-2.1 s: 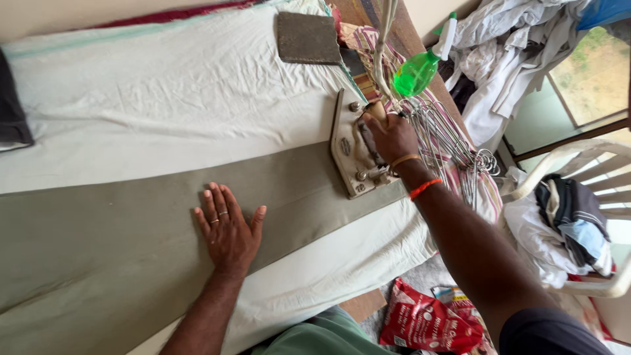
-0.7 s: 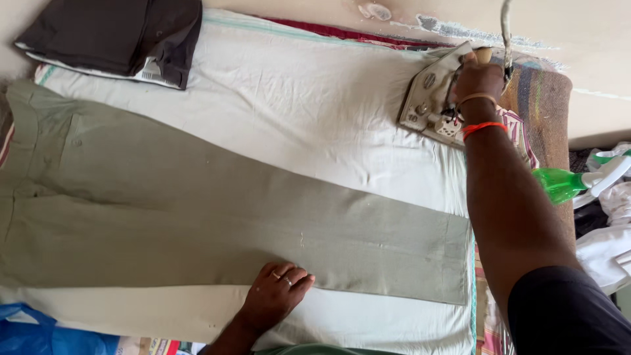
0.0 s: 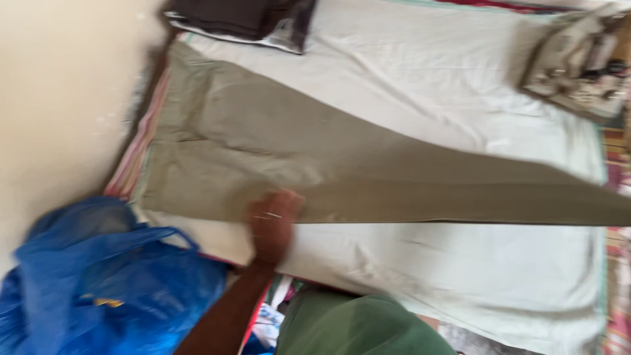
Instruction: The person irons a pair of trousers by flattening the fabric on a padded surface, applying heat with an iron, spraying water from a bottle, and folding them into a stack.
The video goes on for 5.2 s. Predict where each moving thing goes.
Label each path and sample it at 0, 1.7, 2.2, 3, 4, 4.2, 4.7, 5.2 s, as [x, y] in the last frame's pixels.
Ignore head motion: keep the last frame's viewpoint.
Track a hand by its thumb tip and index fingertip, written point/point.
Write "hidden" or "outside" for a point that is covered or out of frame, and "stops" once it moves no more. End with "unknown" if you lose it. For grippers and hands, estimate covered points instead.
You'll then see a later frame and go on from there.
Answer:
heavy metal iron with wooden handle: [584, 69] [584, 69] [584, 69] [584, 69] [562, 62] [555, 92] [382, 183] [295, 110]
olive green trousers: [325, 168] [324, 187] [281, 173] [303, 178] [314, 192] [314, 192] [314, 192] [283, 194]
left hand: [284, 218]/[293, 204] [265, 179]/[244, 145] [356, 222]/[356, 180] [158, 137]/[136, 120] [376, 141]/[373, 103] [377, 141]/[373, 103] [325, 90]/[316, 60] [216, 110]/[211, 106]
right hand: [519, 225]/[514, 220] [561, 244]/[587, 249] [553, 226]/[563, 232] [430, 198]/[463, 163] [545, 59]/[566, 40] [537, 97]/[552, 87] [374, 182]/[375, 166] [278, 99]/[306, 97]

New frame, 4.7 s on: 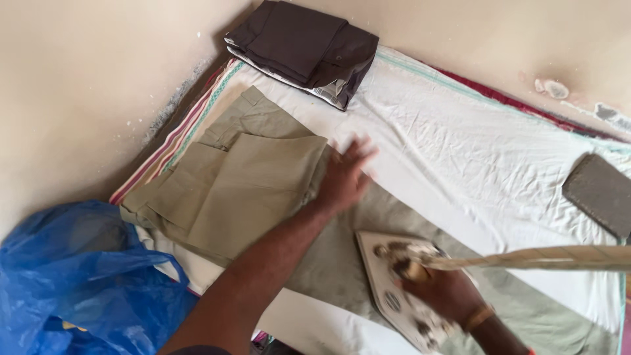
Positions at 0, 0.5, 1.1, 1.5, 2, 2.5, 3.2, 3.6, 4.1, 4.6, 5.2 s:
heavy metal iron with wooden handle: [409, 286] [347, 197] [330, 152] [312, 139] [332, 162] [314, 129] [328, 139] [355, 194] [445, 278] [477, 291] [542, 331]
olive green trousers: [320, 242] [298, 244] [312, 240] [317, 232] [323, 238] [322, 229] [335, 237] stops
left hand: [372, 174]/[371, 145] [268, 173]/[264, 167] [257, 105]/[267, 107] [253, 107]/[241, 104] [259, 110]/[246, 114] [260, 106]/[251, 112] [338, 154]/[344, 128] [374, 214]/[363, 187] [491, 322]/[468, 283] [521, 342]/[496, 302] outside/[575, 345]
right hand: [401, 281]/[405, 262] [327, 175]/[353, 177] [301, 130]/[324, 127] [288, 116]/[316, 115] [305, 138]/[327, 146] [284, 105]/[312, 114] [353, 221]/[386, 190] [453, 287]/[497, 262] [549, 349]/[595, 328] outside/[601, 332] outside

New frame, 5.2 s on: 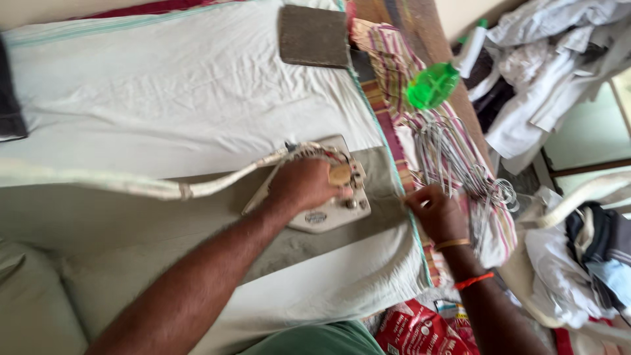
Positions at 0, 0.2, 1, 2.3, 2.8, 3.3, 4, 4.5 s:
heavy metal iron with wooden handle: [314, 187] [335, 174] [350, 191] [345, 215] [333, 203] [315, 226] [164, 293] [62, 303]
olive green trousers: [128, 247] [129, 244] [125, 232] [118, 265] [118, 265] [118, 265] [118, 265] [91, 296]
left hand: [350, 197]/[322, 183] [365, 174]/[333, 163] [384, 197]/[352, 181] [268, 221]/[235, 189] [271, 224]/[240, 188] [236, 243]/[204, 213] outside outside
right hand: [403, 198]/[416, 197] [392, 222]/[411, 220] [403, 218]/[407, 226] [333, 241]/[345, 220] [316, 201]/[346, 198] [301, 239]/[320, 222] [138, 306]/[175, 283] [13, 308]/[51, 285]

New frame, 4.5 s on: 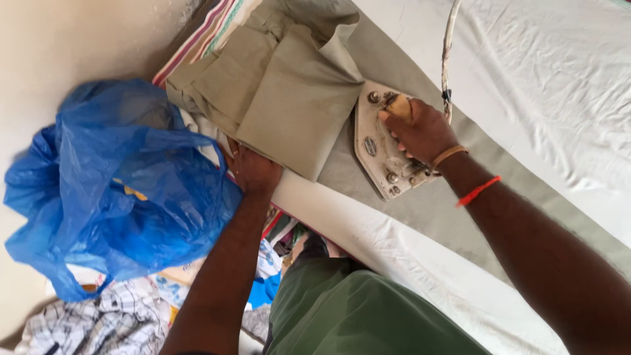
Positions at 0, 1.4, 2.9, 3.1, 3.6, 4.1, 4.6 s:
heavy metal iron with wooden handle: [396, 140] [390, 168] [308, 153] [307, 151] [292, 152] [259, 148] [254, 146]
olive green trousers: [340, 133] [360, 114] [397, 124] [396, 124] [395, 128] [382, 136] [382, 136]
left hand: [277, 143]/[256, 121] [292, 89]/[293, 71] [189, 86]/[198, 81] [189, 76]/[197, 77] [195, 76]/[198, 80] [167, 196]/[132, 149] [139, 188]/[119, 150]
right hand: [382, 115]/[394, 119] [372, 181]/[385, 171] [272, 155]/[304, 152] [272, 153]/[303, 150] [254, 153]/[289, 153] [225, 149]/[260, 146] [218, 146]/[247, 130]

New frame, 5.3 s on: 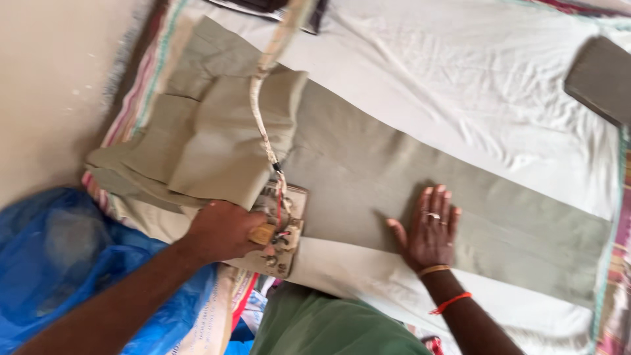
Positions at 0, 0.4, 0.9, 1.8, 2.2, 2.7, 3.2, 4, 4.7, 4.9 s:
heavy metal iron with wooden handle: [258, 232] [362, 234] [459, 229] [332, 108] [339, 131] [527, 231] [604, 256] [553, 275] [588, 274] [601, 288]
left hand: [273, 256]/[262, 228] [390, 270]/[378, 237] [370, 181]/[364, 151] [337, 135]/[353, 100] [358, 160]/[355, 129] [568, 276]/[553, 238] [628, 270]/[611, 226] [426, 196]/[408, 151] [475, 250]/[471, 194] [493, 282]/[497, 226]
right hand: [393, 222]/[432, 192] [513, 259]/[565, 240] [464, 252]/[487, 217] [341, 185]/[348, 165] [511, 228]/[560, 202] outside outside [553, 269]/[569, 266] [620, 252]/[607, 274] outside/[625, 289]

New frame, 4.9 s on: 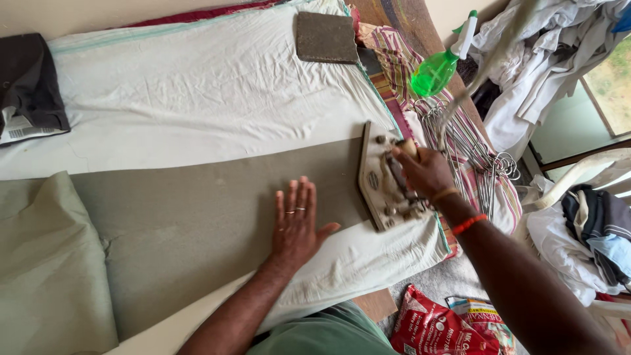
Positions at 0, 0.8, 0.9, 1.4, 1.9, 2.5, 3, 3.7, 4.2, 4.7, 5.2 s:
heavy metal iron with wooden handle: [392, 177] [340, 216] [319, 203] [250, 239] [163, 267] [279, 204] [365, 152] [301, 51] [237, 63] stops
olive green trousers: [168, 232] [168, 232] [168, 232] [168, 232] [168, 232] [168, 232] [168, 232] [168, 232] [184, 235] [198, 234] [139, 258]
left hand: [337, 226]/[309, 184] [331, 285]/[309, 238] [323, 293]/[302, 245] [224, 298]/[189, 264] [216, 282]/[189, 237] [313, 231]/[290, 202] [264, 189]/[240, 172] [231, 202]/[184, 181] outside outside [44, 292]/[62, 256]
right hand: [394, 148]/[404, 168] [342, 200]/[353, 197] [328, 179]/[345, 178] [299, 205]/[311, 214] [203, 244]/[215, 230] [382, 171]/[402, 137] [357, 178]/[369, 171] [314, 18]/[323, 37] [286, 152]/[285, 111] [310, 223]/[325, 199] [206, 276]/[201, 231]

